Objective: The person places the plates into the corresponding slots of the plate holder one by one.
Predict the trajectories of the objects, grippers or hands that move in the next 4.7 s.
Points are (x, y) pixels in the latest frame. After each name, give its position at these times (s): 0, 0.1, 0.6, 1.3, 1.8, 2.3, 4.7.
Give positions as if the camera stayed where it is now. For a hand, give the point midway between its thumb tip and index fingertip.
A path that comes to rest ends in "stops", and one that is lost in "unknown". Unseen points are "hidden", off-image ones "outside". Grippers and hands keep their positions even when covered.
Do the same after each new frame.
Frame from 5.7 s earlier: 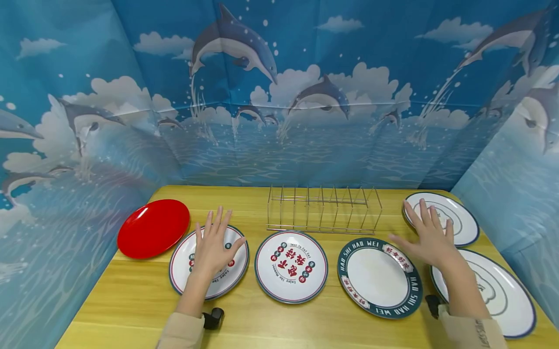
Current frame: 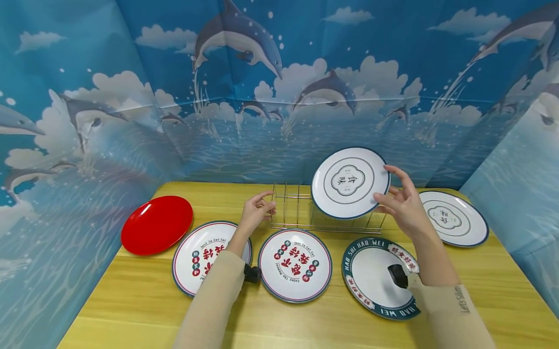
white plate with black emblem: (350, 182) (344, 180) (319, 173) (299, 176) (293, 190) stops
right hand: (389, 180) (380, 177) (344, 170) (309, 174) (299, 189) (299, 194) unknown

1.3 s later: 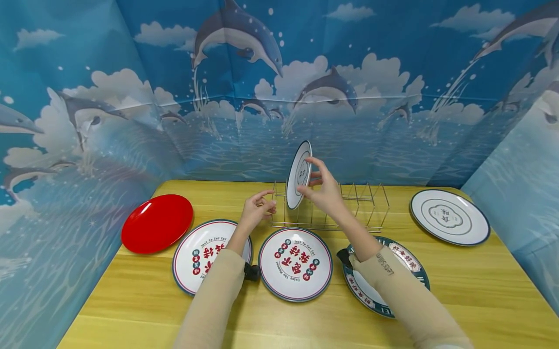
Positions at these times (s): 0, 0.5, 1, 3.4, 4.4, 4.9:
white plate with black emblem: (300, 174) (294, 189) stops
right hand: (310, 173) (299, 188) (299, 193) unknown

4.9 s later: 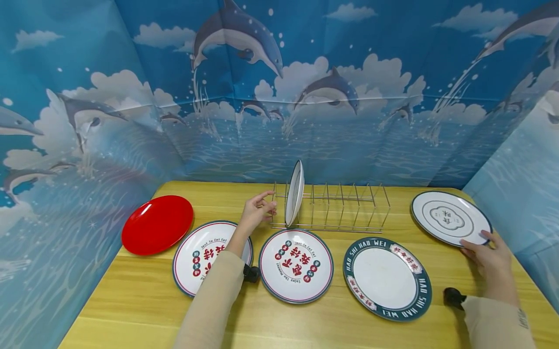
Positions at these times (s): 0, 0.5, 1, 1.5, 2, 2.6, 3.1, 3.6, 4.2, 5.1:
white plate with black emblem: (451, 220) (451, 221) (453, 216) (456, 192) (412, 175) (346, 180) (328, 179) (313, 183) (309, 192) (309, 193)

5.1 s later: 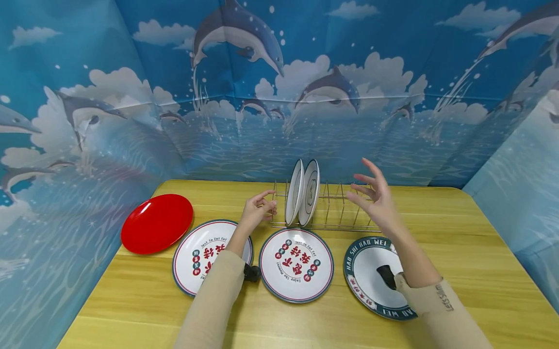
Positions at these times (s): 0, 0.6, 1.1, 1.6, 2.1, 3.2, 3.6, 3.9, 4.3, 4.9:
teal-rimmed lettered plate: (381, 277) (381, 277) (381, 277) (381, 277) (381, 277) (388, 276) (388, 273) (393, 259) (392, 218) (359, 190)
right hand: (364, 176) (441, 207) (457, 235) (443, 244) (429, 251) (422, 262) (427, 259) (439, 251) (439, 219) (399, 187)

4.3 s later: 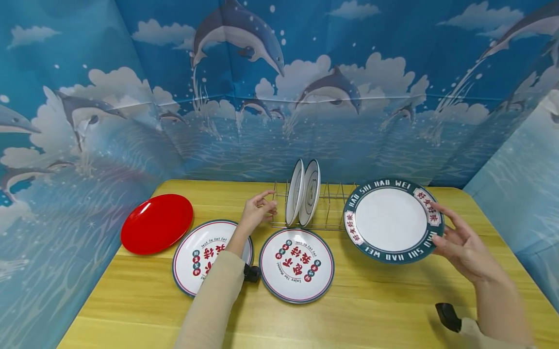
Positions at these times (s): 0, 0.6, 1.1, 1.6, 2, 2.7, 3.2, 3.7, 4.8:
teal-rimmed lettered plate: (393, 220) (360, 191) (345, 181) (336, 181) (329, 187) (326, 193) stops
right hand: (441, 220) (400, 188) (372, 178) (355, 178) (342, 185) (334, 196) (335, 195) (349, 213) (329, 258)

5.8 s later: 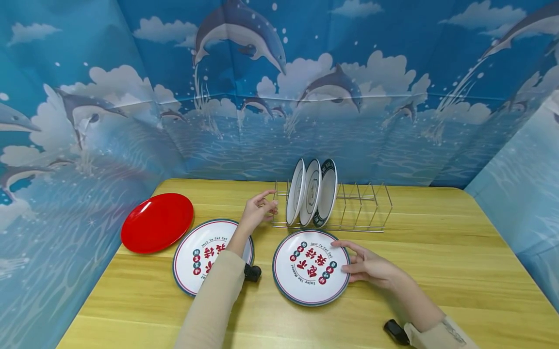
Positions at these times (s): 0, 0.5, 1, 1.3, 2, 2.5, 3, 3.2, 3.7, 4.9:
white plate with red characters: (311, 268) (331, 265) (371, 247) (384, 217) (365, 183) (353, 182) (345, 187) (344, 189) stops
right hand: (343, 256) (367, 249) (409, 228) (426, 208) (390, 185) (371, 184) (356, 189) (354, 191) (352, 195) (358, 199)

